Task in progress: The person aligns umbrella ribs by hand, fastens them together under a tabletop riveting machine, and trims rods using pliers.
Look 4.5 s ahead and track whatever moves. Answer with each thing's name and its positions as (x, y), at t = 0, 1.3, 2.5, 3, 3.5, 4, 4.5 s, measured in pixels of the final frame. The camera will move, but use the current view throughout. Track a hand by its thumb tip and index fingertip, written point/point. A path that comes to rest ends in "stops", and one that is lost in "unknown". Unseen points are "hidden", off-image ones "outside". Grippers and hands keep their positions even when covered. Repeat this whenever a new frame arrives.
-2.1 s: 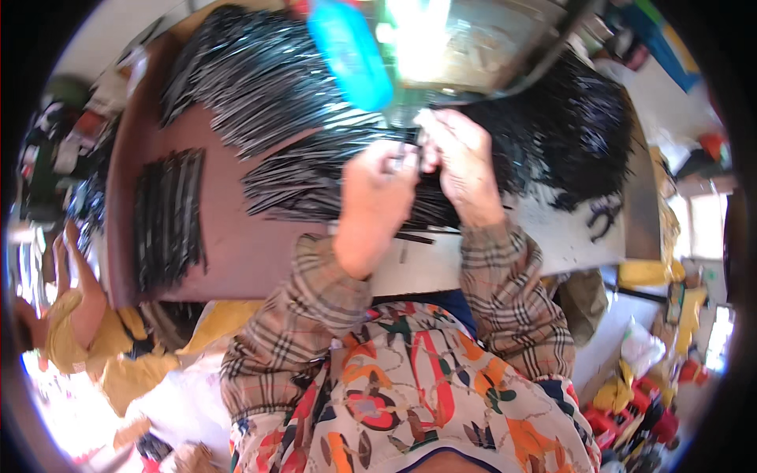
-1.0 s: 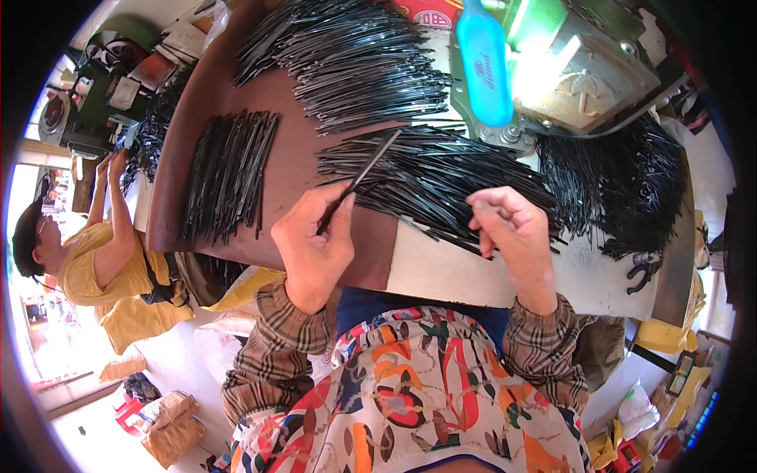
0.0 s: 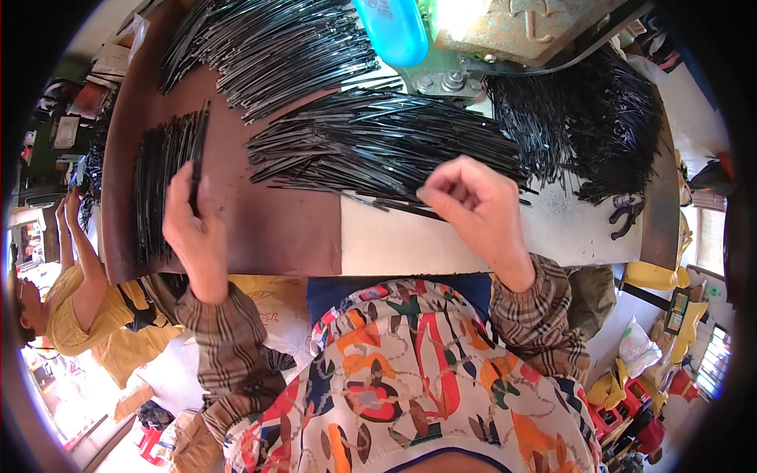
short black umbrella rib: hidden (361, 171) (413, 114) (420, 112) (417, 117) (426, 99) (438, 82)
thin black linking wire: hidden hidden (445, 117) (449, 112) (449, 112) (455, 100) (458, 83)
left hand: (207, 183)/(198, 163) (378, 176)/(382, 166) (417, 119)/(420, 106) (421, 122)/(423, 109) (417, 123)/(421, 109) (422, 107)/(430, 92) (429, 88)/(438, 76)
right hand: (425, 199)/(431, 187) (529, 138)/(535, 135) (454, 124)/(449, 118) (462, 122)/(455, 111) (463, 124)/(455, 109) (461, 106)/(453, 105) (464, 91)/(458, 88)

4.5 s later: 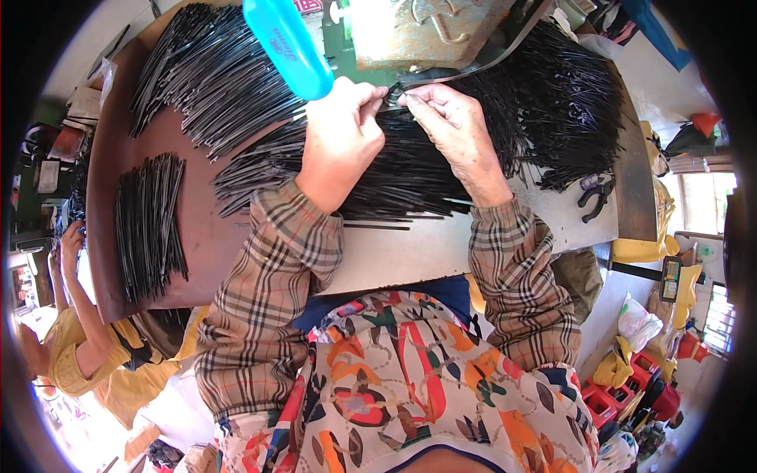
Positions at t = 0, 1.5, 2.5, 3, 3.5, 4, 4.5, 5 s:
short black umbrella rib: (383, 97) (309, 158) (414, 158) (422, 158) (436, 161) (446, 157) (428, 156) (418, 142)
thin black linking wire: (403, 95) hidden hidden hidden hidden hidden hidden (397, 111)
left hand: (375, 104)/(382, 91) (321, 150)/(318, 136) (348, 338)/(361, 316) outside (261, 241)/(265, 233) (290, 119)/(288, 112) (307, 104)/(319, 89) (356, 128)/(364, 114)
right hand: (410, 101)/(405, 100) (472, 75)/(524, 29) (431, 136)/(424, 136) (422, 142)/(408, 134) (440, 138)/(428, 140) (442, 139)/(432, 142) (409, 137)/(396, 136) (401, 128)/(390, 130)

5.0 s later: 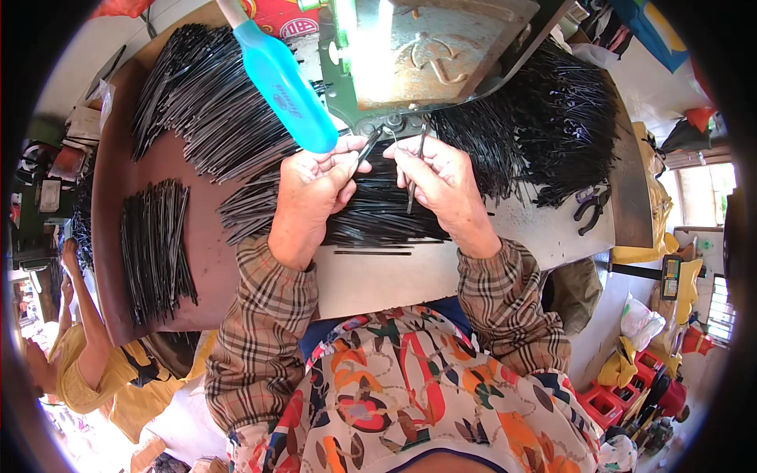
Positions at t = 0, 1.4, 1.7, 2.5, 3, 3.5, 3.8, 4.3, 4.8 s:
short black umbrella rib: (416, 169) (426, 151) (428, 149) (428, 132) (431, 130) (439, 116) stops
long black channel umbrella rib: (364, 151) (377, 131) (379, 130) (364, 143) (372, 142) (378, 116) stops
left hand: (356, 158)/(363, 142) (362, 152)/(377, 132) (365, 162)/(379, 135) (352, 151)/(356, 153) (362, 146)/(365, 146) (372, 120)/(375, 117) (375, 117)/(379, 114) (367, 102)/(363, 117) (366, 118)/(369, 117)
right hand: (399, 157)/(388, 158) (411, 137)/(400, 140) (410, 136)/(399, 139) (421, 126)/(415, 126) (427, 123)/(423, 125) (433, 109)/(428, 108) stops

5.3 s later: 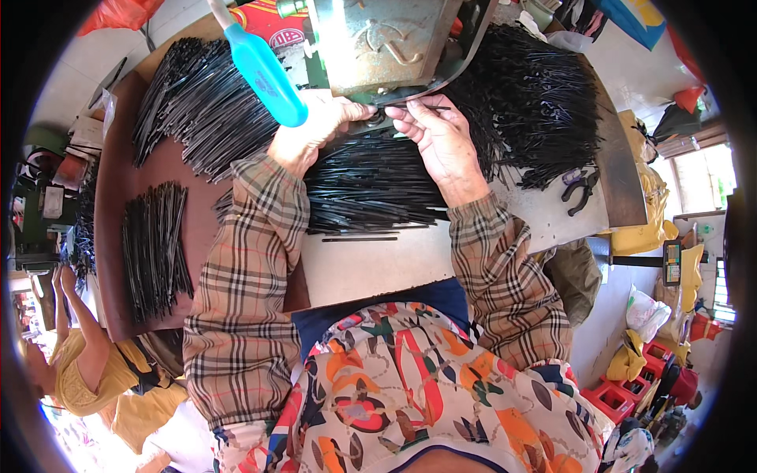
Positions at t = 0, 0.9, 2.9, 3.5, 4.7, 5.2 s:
long black channel umbrella rib: (371, 109) (366, 108) (362, 111) (365, 111) (396, 165) (392, 166)
left hand: (369, 107)/(363, 111) (361, 109)/(352, 120) (347, 115)/(351, 114) (349, 116)/(345, 119) unknown
right hand: (416, 100)/(410, 101) (418, 100)/(413, 101) (414, 102)/(412, 102) (413, 103)/(408, 99) (406, 173)/(414, 163) (408, 173)/(415, 163)

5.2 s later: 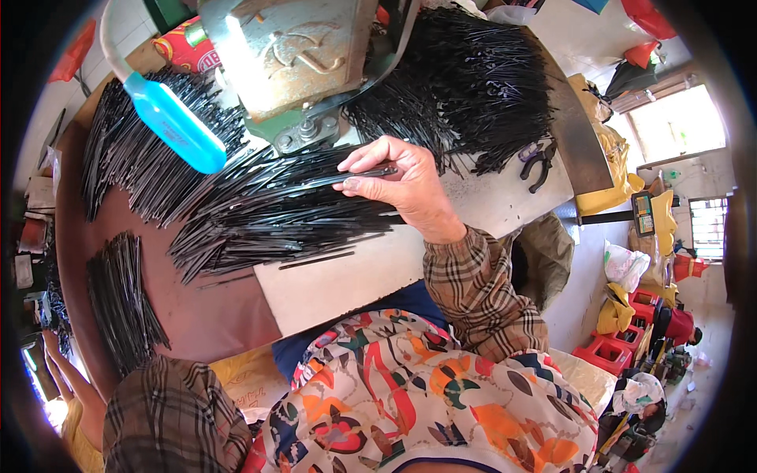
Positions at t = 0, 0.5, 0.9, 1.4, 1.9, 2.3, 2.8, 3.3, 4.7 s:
long black channel umbrella rib: (337, 179) (367, 185) (307, 252) (287, 264) (300, 236) (304, 221) (305, 221) (312, 201) (298, 194)
thin black rod with tip: hidden hidden hidden hidden (363, 133) (346, 224) (341, 225) (344, 207) (323, 202)
right hand: (355, 182)/(360, 171) (380, 177)/(378, 174) (370, 240)/(370, 235) (453, 162)/(452, 154) (378, 137)/(374, 126) (318, 163)/(314, 160) (319, 160)/(316, 164) (322, 133)/(317, 140) (312, 134)/(310, 137)

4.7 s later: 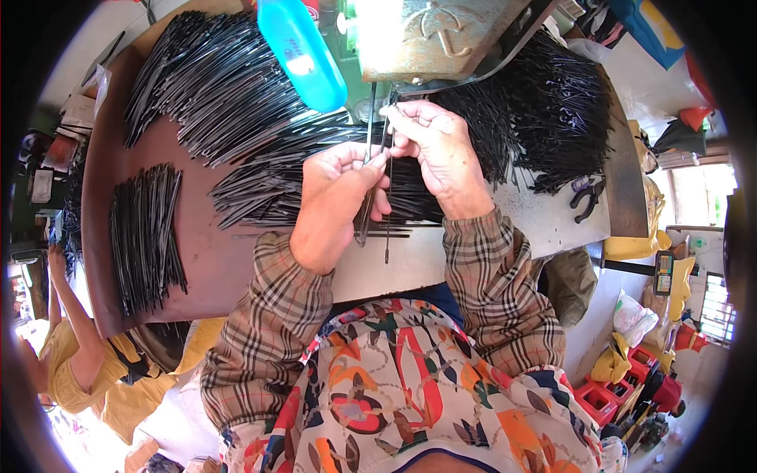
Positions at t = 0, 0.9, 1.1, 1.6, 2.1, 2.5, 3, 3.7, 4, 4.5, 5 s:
long black channel umbrella rib: (369, 166) (379, 171) (377, 169) (174, 203) hidden hidden hidden hidden hidden hidden hidden
thin black rod with tip: (389, 180) (407, 185) (403, 184) hidden hidden hidden hidden hidden hidden hidden hidden
short black umbrella rib: hidden hidden hidden (263, 236) (283, 230) (263, 244) (300, 239) (240, 252) (247, 247) (319, 161) (396, 144)
thin black linking wire: hidden hidden hidden hidden hidden hidden hidden hidden hidden (499, 149) (433, 171)
left hand: (385, 161)/(392, 164) (390, 159)/(403, 161) (385, 158)/(398, 162) (191, 216)/(184, 204) (273, 244)/(272, 235) (263, 245)/(260, 241) (307, 241)/(308, 229) (233, 245)/(255, 244) (240, 242)/(263, 243) (320, 177)/(328, 155) (384, 152)/(389, 140)
right hand: (395, 111)/(390, 114) (397, 108)/(393, 114) (393, 107)/(390, 113) (417, 157)/(406, 154) (455, 222)/(462, 221) (461, 213)/(467, 211) (467, 144)/(478, 143) (455, 158)/(467, 146) (467, 147)/(477, 146) (498, 149)/(501, 147) (436, 172)/(440, 172)

